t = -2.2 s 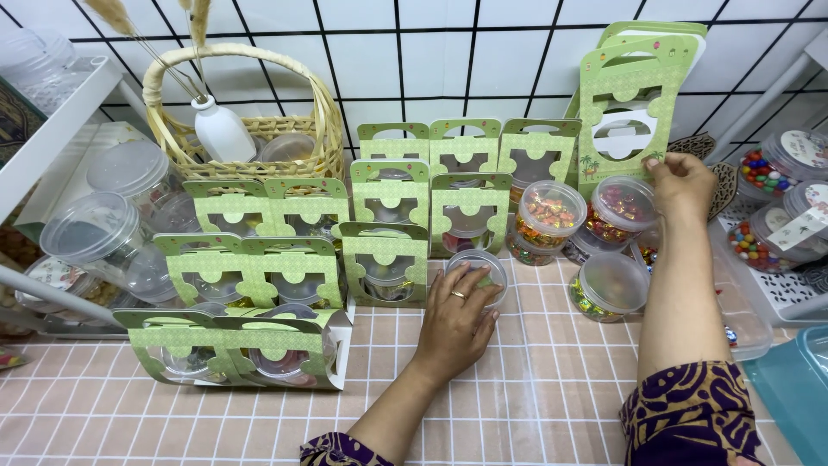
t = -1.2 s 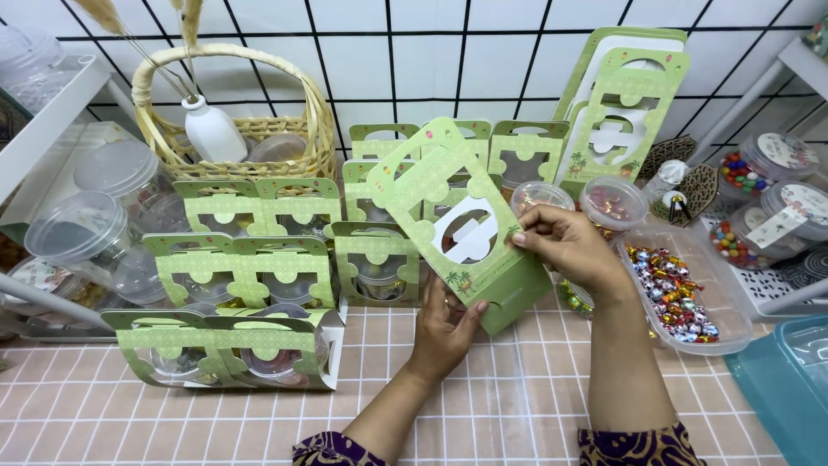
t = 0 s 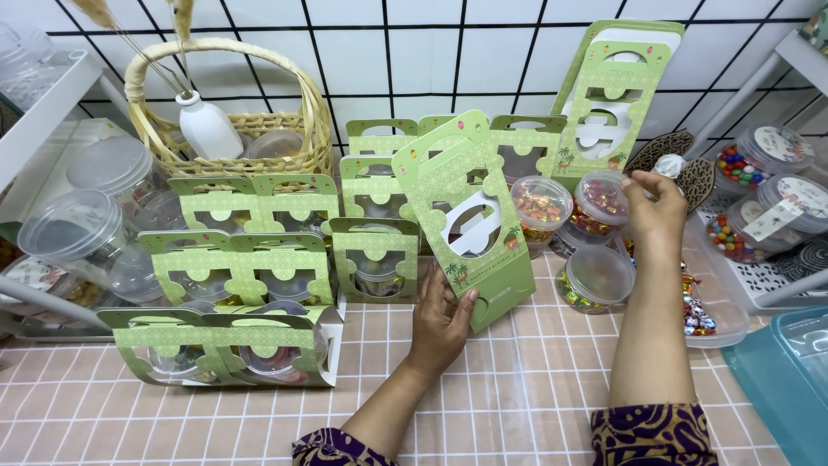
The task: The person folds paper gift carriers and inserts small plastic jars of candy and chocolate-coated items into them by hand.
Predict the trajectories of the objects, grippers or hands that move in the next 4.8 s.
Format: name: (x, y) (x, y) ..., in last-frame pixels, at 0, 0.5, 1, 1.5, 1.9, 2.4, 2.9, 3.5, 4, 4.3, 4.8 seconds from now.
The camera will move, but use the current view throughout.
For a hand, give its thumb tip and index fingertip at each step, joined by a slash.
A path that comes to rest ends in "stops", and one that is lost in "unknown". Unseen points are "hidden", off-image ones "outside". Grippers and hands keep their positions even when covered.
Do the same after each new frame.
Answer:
green paper gift carrier: (466, 223) (465, 223) (466, 223) (464, 226) (464, 226) (465, 234) (455, 223) (435, 221) stops
clear jar of orange-yellow candy: (540, 208) (540, 208) (538, 211) (624, 259) (619, 253) stops
clear jar of green-orange candy: (536, 242) (536, 242) (536, 242) (536, 242) (536, 242) (533, 227) (537, 221) (516, 236) (516, 235) (517, 236) (556, 209)
left hand: (472, 293)/(457, 268) (469, 294)/(448, 256) (474, 289)/(451, 250) (470, 294)/(448, 254) (470, 294)/(450, 258) (451, 295)/(436, 257) (454, 303)/(445, 281) (426, 293)/(408, 263) (424, 306)/(411, 282) stops
right hand: (627, 181)/(632, 174) (560, 200)/(579, 174) (516, 238)/(538, 191) (619, 280)/(616, 233) (610, 271)/(620, 238) (532, 235)/(523, 219) (495, 248)/(492, 230) (499, 247)/(501, 217) (514, 271)/(507, 215) (504, 268)/(509, 214) (535, 245)/(550, 183)

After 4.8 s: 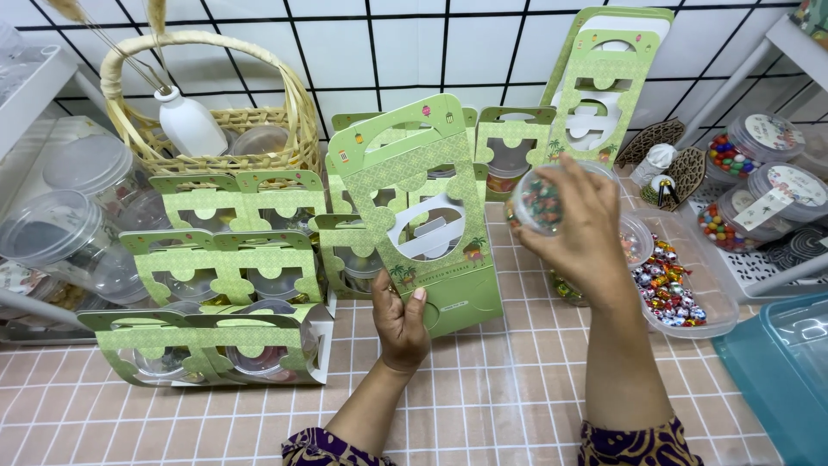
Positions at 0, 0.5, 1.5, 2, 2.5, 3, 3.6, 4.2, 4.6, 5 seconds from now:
green paper gift carrier: (423, 220) (428, 220) (322, 196) (447, 208) (454, 197) (481, 204) (456, 219) stops
clear jar of multicolored sweets: hidden hidden (465, 285) (506, 232) (517, 228) stops
clear jar of green-orange candy: (543, 202) (596, 156) (601, 168) stops
left hand: (416, 302)/(404, 278) (423, 293)/(401, 268) (372, 275)/(337, 260) (425, 284)/(414, 260) (429, 276)/(421, 247) (488, 338)/(460, 258) (421, 266)/(418, 241) (425, 269)/(422, 245) (419, 267)/(432, 244) (423, 275)/(418, 240)
right hand: (525, 238)/(539, 175) (575, 175)/(607, 127) (468, 305)/(461, 237) (509, 231)/(501, 192) (467, 244)/(472, 254) (477, 310)/(470, 261) (484, 255)/(474, 277) (484, 252)/(502, 222) (493, 247)/(509, 219) (507, 248)/(507, 261)

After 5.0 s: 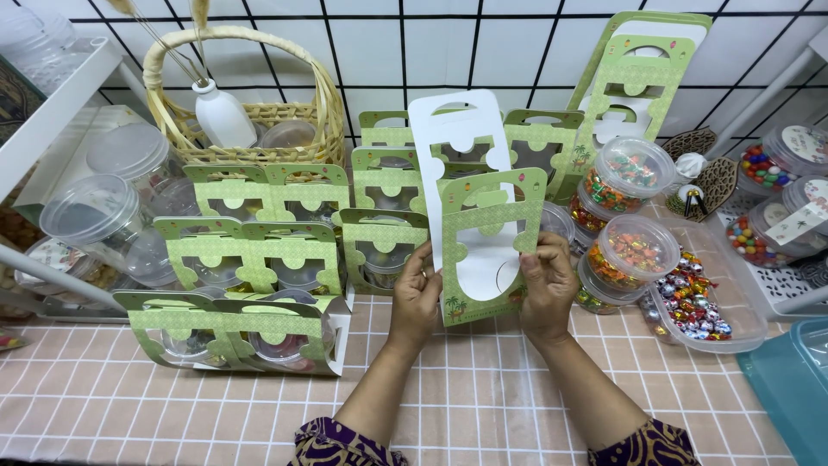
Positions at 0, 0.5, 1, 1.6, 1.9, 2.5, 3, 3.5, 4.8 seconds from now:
green paper gift carrier: (481, 217) (503, 231) (530, 217) (508, 225) (523, 225) (506, 262) (467, 317) (427, 336) (475, 220)
left hand: (442, 275)/(438, 240) (444, 269)/(442, 241) (464, 281)/(460, 258) (456, 276)/(464, 264) (458, 276)/(471, 257) (453, 282)/(465, 284) (459, 296)/(452, 296) (431, 275)/(427, 255) (442, 267)/(455, 279)
right hand: (528, 252)/(527, 265) (512, 257)/(521, 245) (530, 248)/(537, 249) (513, 255)/(515, 255) (535, 261)/(528, 266) (540, 252)/(541, 223) (519, 290)/(481, 254) (492, 296)/(478, 236) (525, 245)/(507, 247)

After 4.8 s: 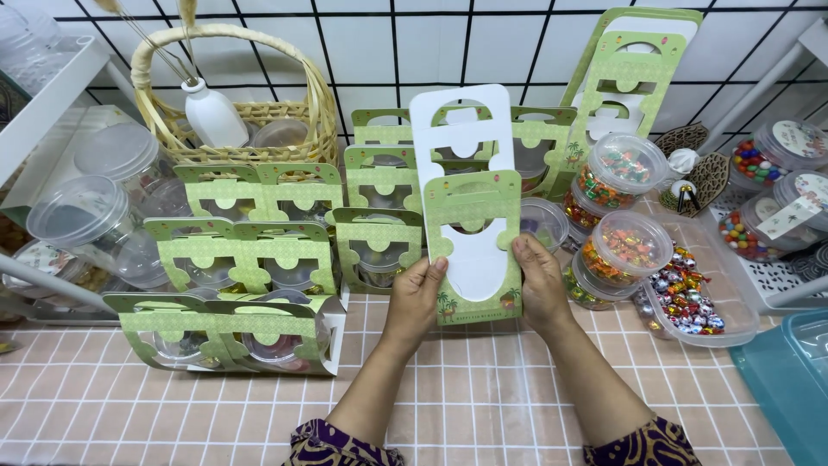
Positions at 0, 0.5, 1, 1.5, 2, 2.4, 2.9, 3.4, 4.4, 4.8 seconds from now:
green paper gift carrier: (470, 217) (484, 220) (489, 261) (459, 284) (468, 297) (448, 268) (475, 352) (479, 330) (481, 288) (493, 306)
clear jar of multicolored sweets: (542, 227) (542, 227) (542, 227) (532, 231) (531, 237) (526, 258) (478, 304) (462, 293) (490, 348) (486, 352)
left hand: (437, 265)/(450, 277) (435, 264)/(449, 249) (418, 258)/(425, 239) (415, 259)/(422, 262) (428, 267)/(440, 246) (408, 256)/(411, 275) (448, 289)/(452, 257) (442, 270)/(458, 270) (447, 286)/(453, 271) (448, 284)/(444, 259)
right hand: (520, 242)/(502, 244) (526, 236)/(523, 219) (574, 249)/(532, 259) (504, 248)/(536, 219) (511, 251)/(539, 237) (523, 284)/(565, 249) (491, 333)/(486, 281) (465, 327)/(470, 276) (488, 324)/(484, 313) (507, 281)/(502, 249)

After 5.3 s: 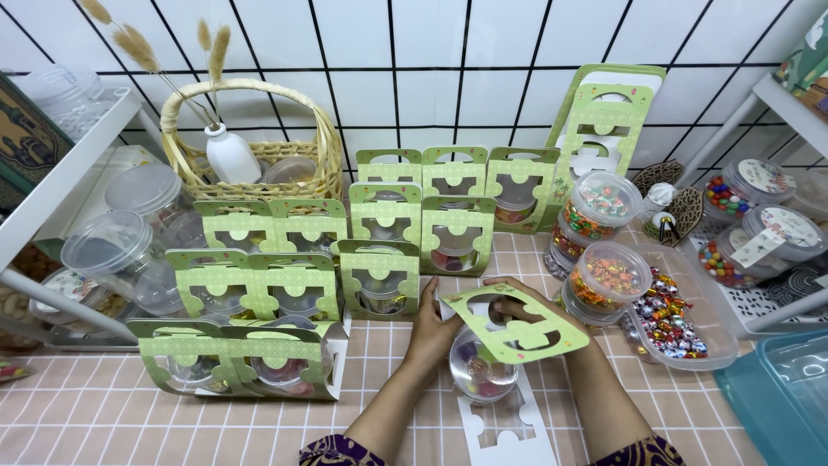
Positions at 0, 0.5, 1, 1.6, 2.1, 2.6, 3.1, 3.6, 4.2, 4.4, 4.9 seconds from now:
green paper gift carrier: (498, 330) (481, 318) (476, 314) (485, 332) (488, 339) (476, 330) (494, 338) (493, 342) (493, 333) (489, 331) (474, 335)
clear jar of multicolored sweets: (484, 368) (484, 368) (484, 368) (484, 368) (484, 368) (481, 373) (479, 358) (488, 304) (479, 294) (475, 291) (470, 293)
left hand: (471, 313)/(437, 274) (441, 310)/(436, 275) (442, 310)/(442, 278) (444, 308)/(447, 282) (460, 313)/(455, 288) (459, 307)/(436, 278) (451, 305)/(431, 278) (448, 304)/(434, 273) (478, 311)/(441, 276) (472, 304)/(436, 271) (458, 305)/(432, 274)
right hand: (494, 297)/(482, 289) (496, 313)/(504, 289) (511, 309)/(503, 310) (494, 376)/(492, 274) (495, 353)/(490, 269) (515, 378)/(492, 312) (511, 383)/(473, 319) (492, 335)/(498, 263) (525, 294)/(529, 272) (515, 294)/(519, 252) (521, 311)/(516, 275)

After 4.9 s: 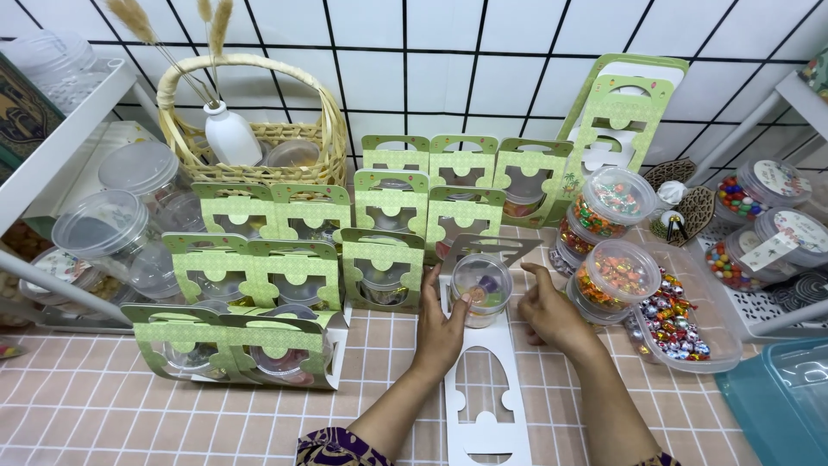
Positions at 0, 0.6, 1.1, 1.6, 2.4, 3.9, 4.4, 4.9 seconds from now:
green paper gift carrier: (479, 330) (493, 333) (490, 330) (478, 275) (507, 281) (485, 299) stops
clear jar of multicolored sweets: (479, 289) (482, 293) (479, 284) (472, 282) (489, 293) (481, 327) (483, 332) (486, 338)
left hand: (464, 299)/(437, 267) (489, 313)/(457, 271) (474, 303)/(462, 274) (444, 325)/(452, 288) (459, 303)/(459, 287) (474, 305)/(484, 290) (469, 306)/(487, 303) (476, 311)/(483, 310)
right hand: (526, 307)/(522, 269) (522, 313)/(511, 296) (529, 323)/(515, 305) (501, 290)/(520, 261) (525, 279)/(517, 296) (508, 294)/(505, 277) (511, 295)/(504, 287) (511, 298)/(497, 292)

